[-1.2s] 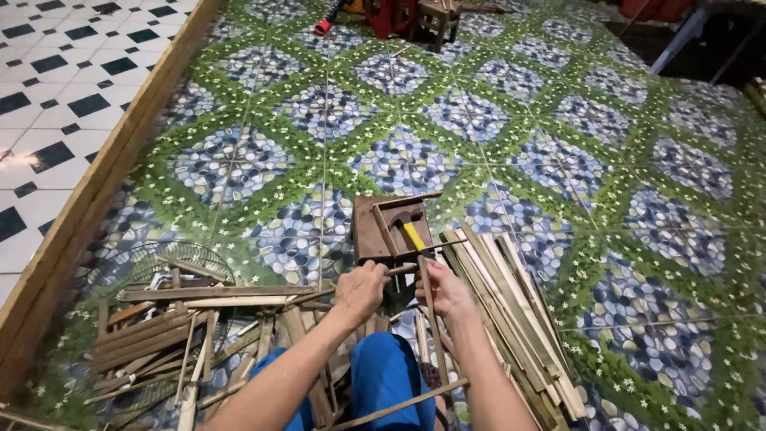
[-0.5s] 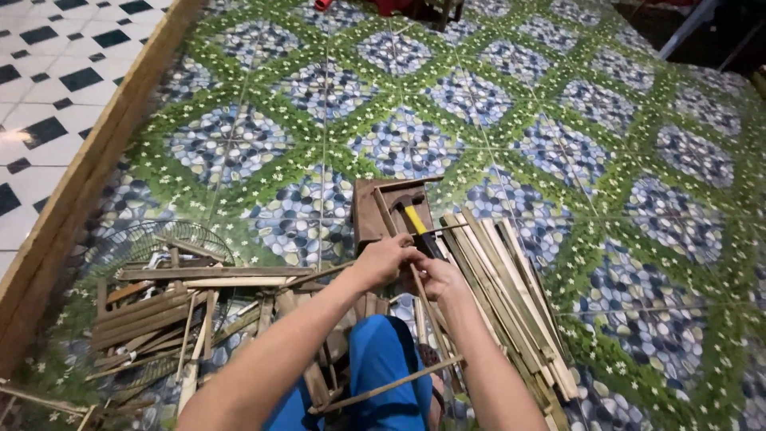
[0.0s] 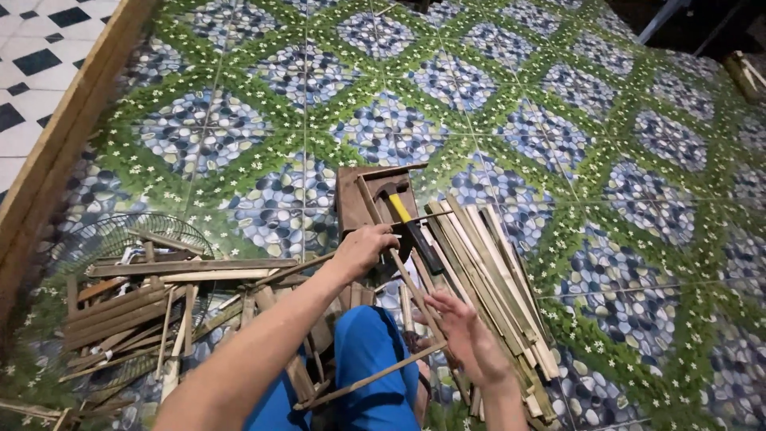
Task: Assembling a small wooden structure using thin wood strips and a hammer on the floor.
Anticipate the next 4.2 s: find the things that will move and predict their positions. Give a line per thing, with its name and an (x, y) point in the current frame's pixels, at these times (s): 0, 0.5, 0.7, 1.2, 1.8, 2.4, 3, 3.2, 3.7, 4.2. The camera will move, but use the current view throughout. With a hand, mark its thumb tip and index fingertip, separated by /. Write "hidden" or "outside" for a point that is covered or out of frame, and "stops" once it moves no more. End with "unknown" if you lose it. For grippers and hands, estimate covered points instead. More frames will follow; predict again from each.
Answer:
U-shaped wooden frame: (287, 350) (286, 352) (289, 352) (286, 352) (289, 353) (289, 358) (293, 358) (290, 360) (285, 357) (294, 368)
flat wooden slat: (416, 297) (427, 271) (409, 257) (413, 274) (408, 276) (400, 265) (406, 264) (407, 270) (400, 264) (388, 249)
left hand: (382, 242)/(396, 246) (385, 244)/(395, 222) (382, 236)/(387, 213) (376, 239)/(393, 226) (370, 234)/(388, 219) (366, 231)/(378, 206) (368, 231)/(380, 207) (367, 232)/(379, 210) (360, 226)/(369, 206) (335, 223)/(340, 200)
right hand: (467, 304)/(428, 293) (439, 312)/(437, 291) (422, 296)/(420, 277) (428, 300)/(418, 281) (419, 331)/(427, 296) (428, 324)/(430, 312) (445, 321)/(440, 313) (447, 320)/(442, 314) (420, 322)/(431, 308) (436, 299)/(431, 289)

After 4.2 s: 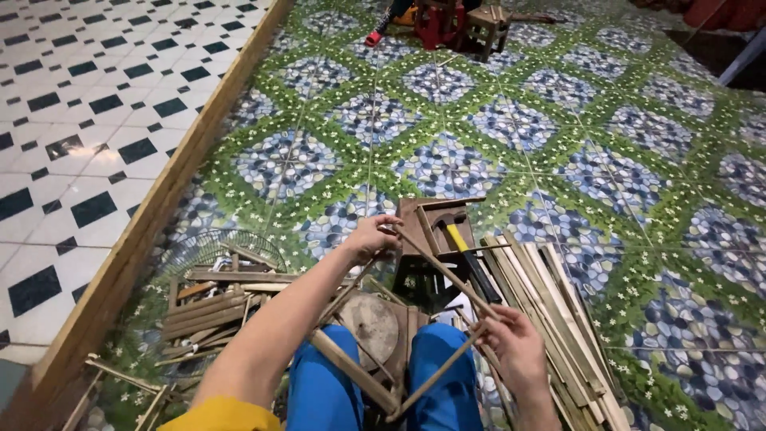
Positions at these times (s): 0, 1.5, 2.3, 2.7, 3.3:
U-shaped wooden frame: (354, 371) (373, 341) (380, 327) (386, 332) (363, 329)
flat wooden slat: (445, 272) (426, 237) (427, 241) (443, 232) hidden
left hand: (398, 245)/(403, 226) (304, 287)/(337, 281) (333, 269)/(338, 268) (341, 277)/(347, 271) (326, 280)/(330, 273)
right hand: (491, 322)/(486, 312) (470, 266)/(467, 255) (470, 255)/(470, 244) (483, 256)/(488, 251) (464, 334)/(463, 346)

